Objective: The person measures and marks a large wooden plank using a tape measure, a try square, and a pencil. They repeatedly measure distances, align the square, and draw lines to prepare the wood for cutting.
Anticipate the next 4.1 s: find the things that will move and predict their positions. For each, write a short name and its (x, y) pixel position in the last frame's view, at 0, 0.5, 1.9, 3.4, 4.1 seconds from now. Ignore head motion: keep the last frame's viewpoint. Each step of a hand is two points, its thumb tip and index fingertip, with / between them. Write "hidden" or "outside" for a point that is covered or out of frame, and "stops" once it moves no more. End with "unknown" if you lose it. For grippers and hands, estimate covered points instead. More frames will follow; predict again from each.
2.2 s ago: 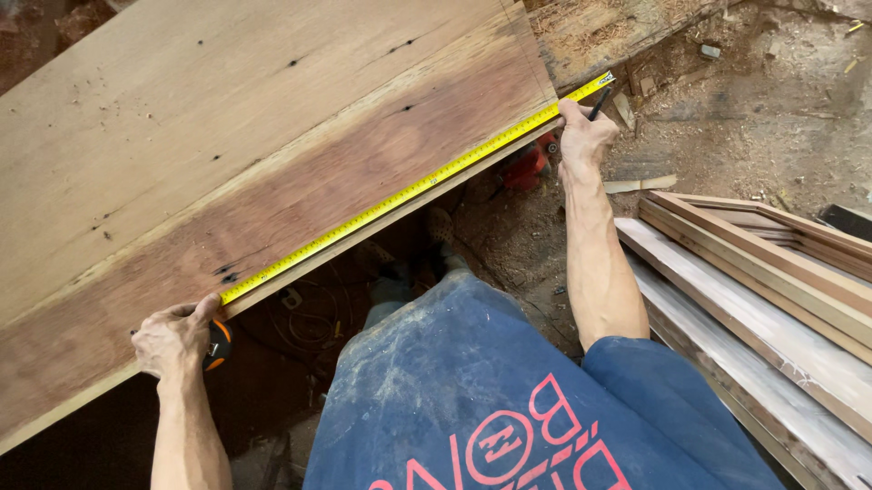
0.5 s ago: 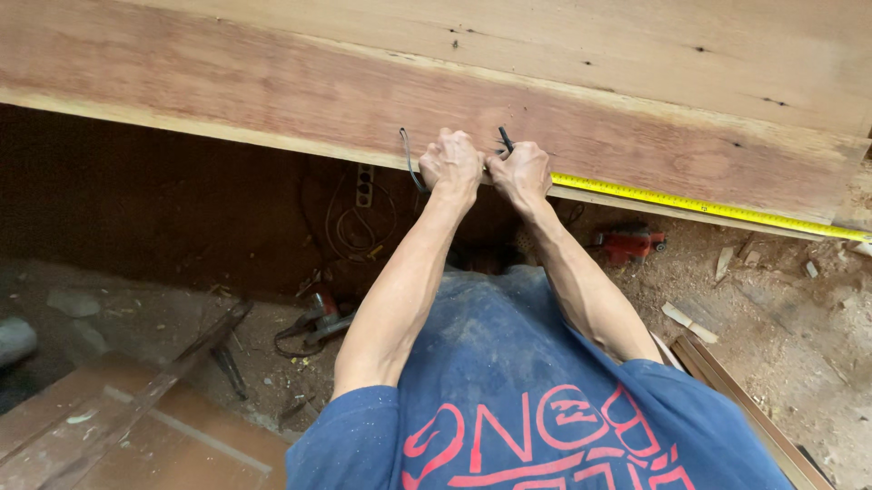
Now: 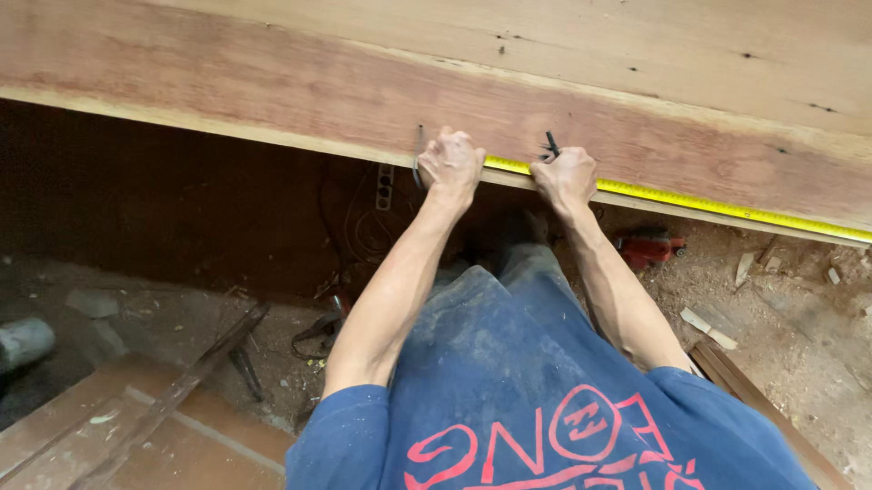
orange and black tape measure with yellow blade: (470, 166) (316, 136) (234, 119) outside outside
black pencil: (552, 144) (563, 154) (409, 123) (316, 102) hidden
left hand: (480, 152)/(464, 149) (328, 125)/(308, 123) (242, 106)/(232, 106) outside outside
right hand: (543, 165)/(550, 166) (543, 169)/(555, 170) (393, 133)/(406, 143) (298, 121)/(325, 135) (223, 82)/(242, 112)

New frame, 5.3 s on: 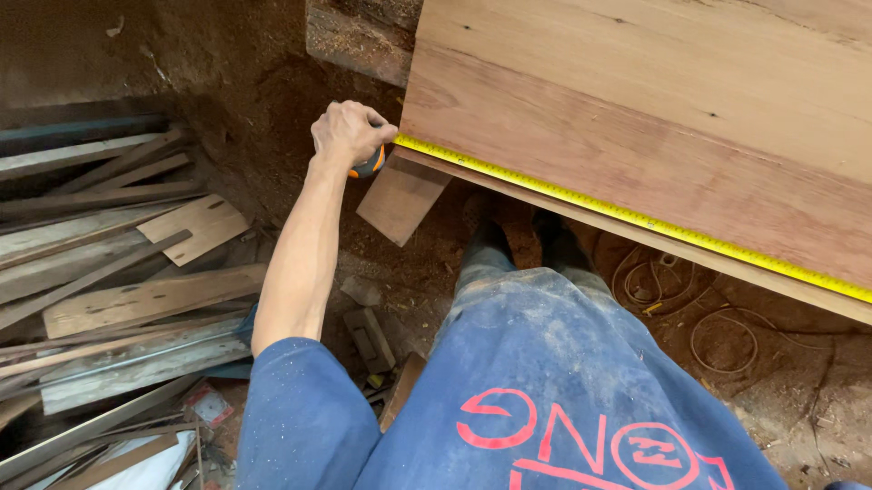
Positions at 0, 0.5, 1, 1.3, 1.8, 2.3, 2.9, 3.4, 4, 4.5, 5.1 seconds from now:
orange and black tape measure with yellow blade: (368, 158) (362, 154) (364, 157) (452, 160) (726, 233) (751, 276) outside outside outside outside outside
left hand: (389, 132)/(382, 125) (387, 132)/(383, 124) (409, 130)/(399, 123) (451, 143)/(432, 121) unknown

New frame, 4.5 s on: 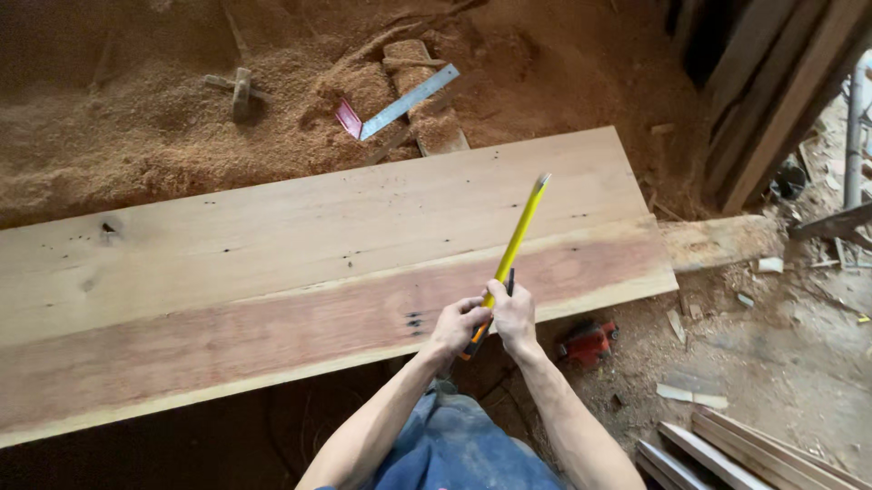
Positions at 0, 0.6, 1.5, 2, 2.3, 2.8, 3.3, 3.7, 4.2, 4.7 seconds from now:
orange and black tape measure with yellow blade: (473, 340) (414, 256) (391, 256) stops
steel try square with red handle: (398, 109) (401, 113) (525, 162) (654, 234) (669, 246) (743, 216) (635, 150) (635, 143) (623, 146) (620, 151)
black pencil: (511, 283) (409, 127) (521, 167) (674, 297) (672, 316) (721, 299) (688, 249) (681, 226) stops
left hand: (489, 310)/(492, 303) (420, 244)/(403, 225) (517, 249)/(515, 198) (644, 308)/(640, 265) (660, 316)/(669, 271) (702, 264)/(710, 242) (595, 123)/(587, 131) (599, 120)/(597, 120) (596, 123)/(592, 123) (593, 124)/(589, 121)
right hand: (493, 281)/(489, 291) (391, 127)/(396, 141) (517, 167)/(514, 178) (657, 289)/(650, 287) (656, 308)/(650, 304) (701, 277)/(698, 278) (666, 238)/(662, 242) (669, 209)/(661, 215) (703, 220)/(681, 215) (702, 218)/(680, 216)

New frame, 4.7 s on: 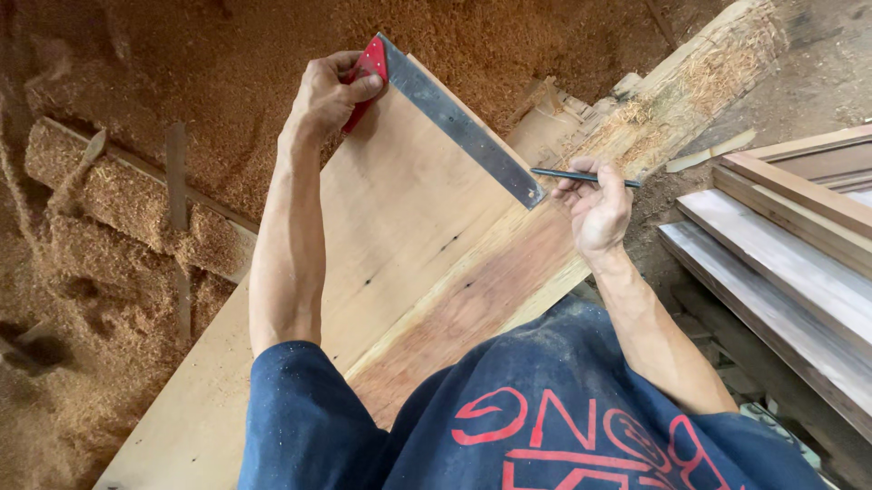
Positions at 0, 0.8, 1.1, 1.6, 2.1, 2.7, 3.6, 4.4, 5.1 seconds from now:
steel try square with red handle: (444, 112) (444, 108) (441, 105) (439, 102) (443, 108) (443, 110) (448, 112) (445, 109) (408, 167)
black pencil: (586, 177) (570, 140) (507, 116) (450, 71) (544, 171) (585, 214) hidden (587, 208) (624, 257)
left hand: (380, 82)/(374, 57) (381, 85)/(371, 59) (384, 85)/(372, 60) (387, 86)/(370, 59) (383, 84)/(373, 56) (381, 84)/(367, 57) (386, 84)/(371, 58) (381, 82)/(371, 58) (464, 228)/(449, 226)
right hand: (611, 164)/(580, 163) (569, 138)/(561, 128) (498, 114)/(497, 100) (438, 74)/(441, 57) (536, 171)/(534, 163) (574, 212)/(573, 204) unknown

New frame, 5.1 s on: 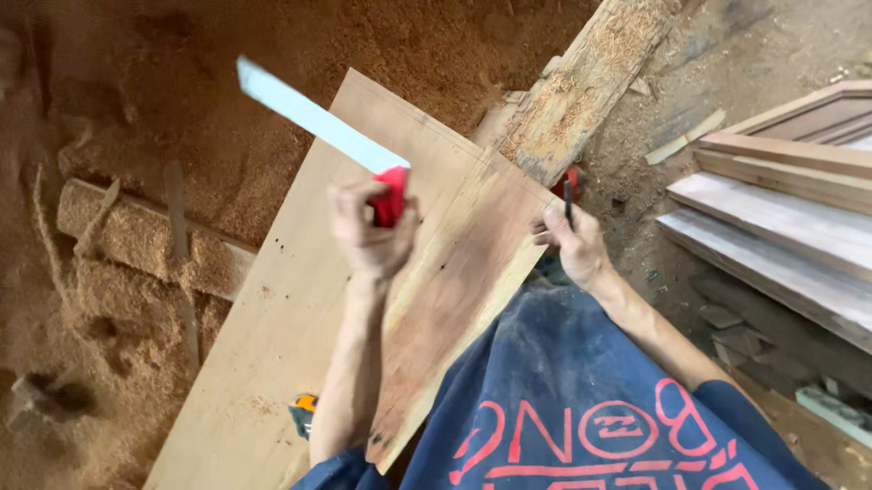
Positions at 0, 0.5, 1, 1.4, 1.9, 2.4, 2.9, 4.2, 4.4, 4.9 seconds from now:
steel try square with red handle: (341, 136) (524, 197) (511, 193) (514, 188) (512, 185) (512, 185) (517, 188) (520, 189) (514, 186) (523, 210)
black pencil: (568, 204) (605, 226) (599, 214) (605, 210) (606, 208) (608, 209) (633, 197) (535, 157) (616, 210) (633, 216)
left hand: (405, 189)/(386, 183) (574, 276)/(566, 239) (564, 274)/(556, 227) (568, 267)/(558, 221) (570, 266)/(561, 221) (571, 265)/(561, 220) (574, 265)/(561, 220) (573, 264)/(562, 219) (573, 263)/(560, 219) (569, 283)/(564, 250)
right hand: (554, 207)/(544, 217) (572, 244)/(600, 248) (565, 235)/(590, 239) (571, 229)/(594, 234) (572, 227)/(595, 232) (573, 228)/(597, 233) (624, 186)/(612, 197) (536, 164)/(534, 170) (600, 207)/(592, 205) (615, 214)/(608, 222)

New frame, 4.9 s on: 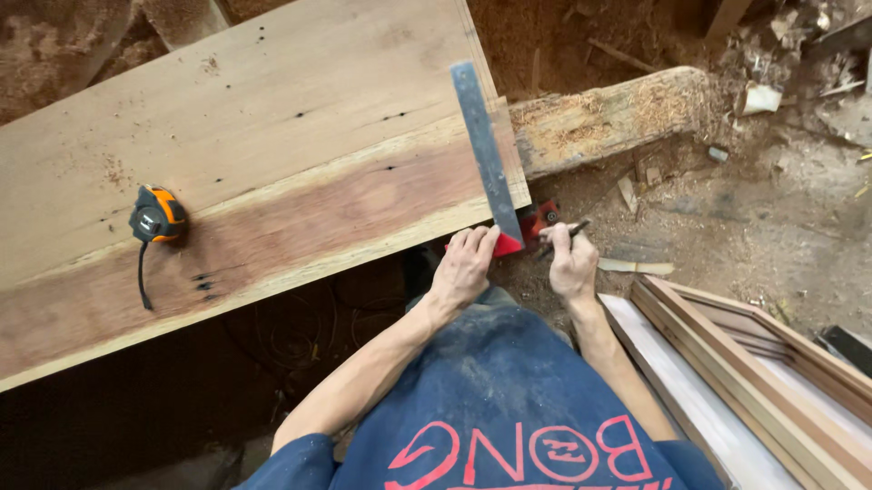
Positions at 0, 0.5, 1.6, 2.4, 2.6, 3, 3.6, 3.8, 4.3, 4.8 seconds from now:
orange and black tape measure with yellow blade: (158, 216) (158, 216) (386, 231) (359, 300) (303, 302) (259, 307) stops
steel try square with red handle: (489, 166) (594, 141) (628, 137) stops
black pencil: (567, 237) (615, 187) (476, 198) (531, 218) (542, 205) (574, 179) (569, 180) stops
left hand: (480, 262)/(496, 227) (443, 215)/(431, 177) (376, 250)/(374, 216) (374, 280)/(376, 275) (324, 273)/(322, 269) (276, 268)/(266, 270) (275, 274)/(258, 277) stops
right hand: (556, 224)/(545, 230) (580, 184)/(593, 194) (460, 214)/(458, 214) (516, 205)/(524, 207) (529, 179)/(532, 187) (540, 180)/(537, 190) stops

